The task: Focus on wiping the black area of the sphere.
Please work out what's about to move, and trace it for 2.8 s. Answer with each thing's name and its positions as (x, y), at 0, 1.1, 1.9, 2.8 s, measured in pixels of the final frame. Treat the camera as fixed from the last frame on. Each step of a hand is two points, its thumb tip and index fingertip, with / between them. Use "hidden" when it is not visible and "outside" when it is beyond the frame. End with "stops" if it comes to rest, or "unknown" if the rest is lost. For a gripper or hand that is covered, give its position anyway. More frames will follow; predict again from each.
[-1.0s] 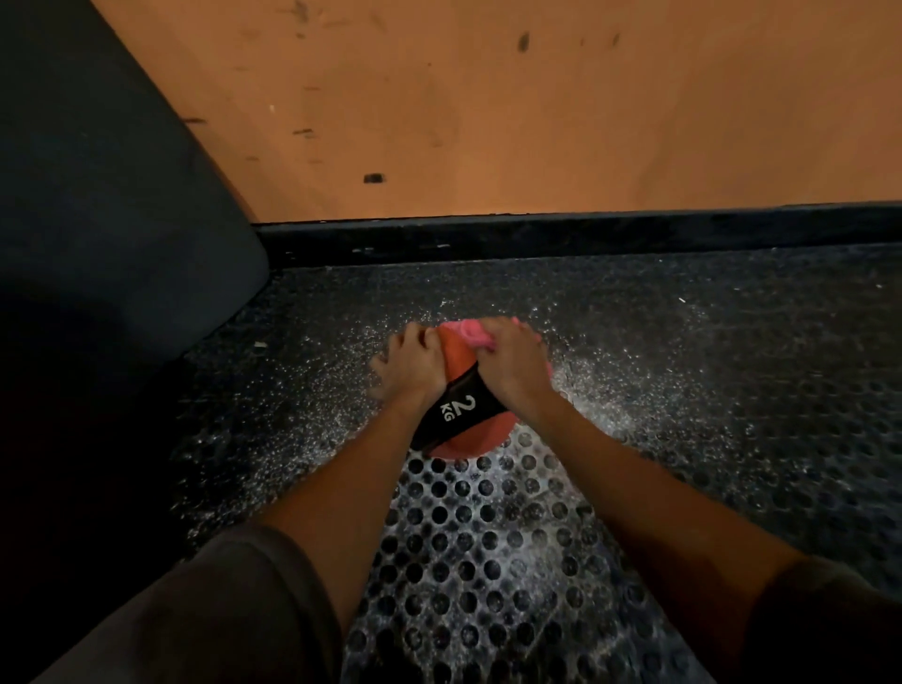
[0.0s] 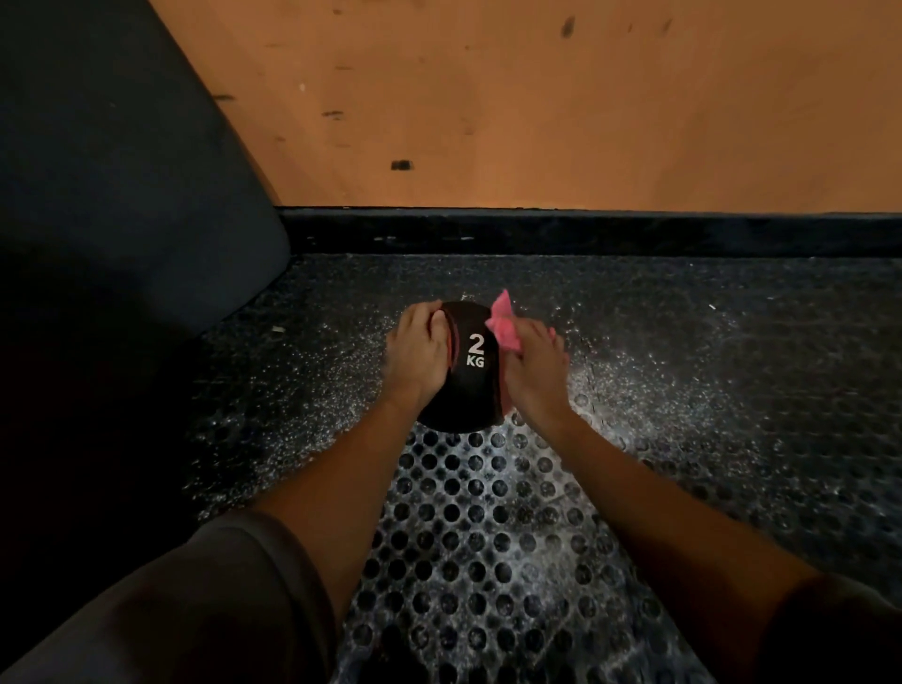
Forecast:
black and orange 2 kg medicine ball: (462, 365) (456, 369) (460, 377) (474, 383)
pink cloth: (507, 330) (507, 343) (470, 317) (557, 404)
left hand: (434, 312)/(439, 307) (427, 316)/(408, 312) (416, 326)/(417, 314) (461, 329)/(453, 310)
right hand: (502, 325)/(490, 318) (482, 329)/(474, 311) (467, 313)/(471, 310) (543, 351)/(540, 375)

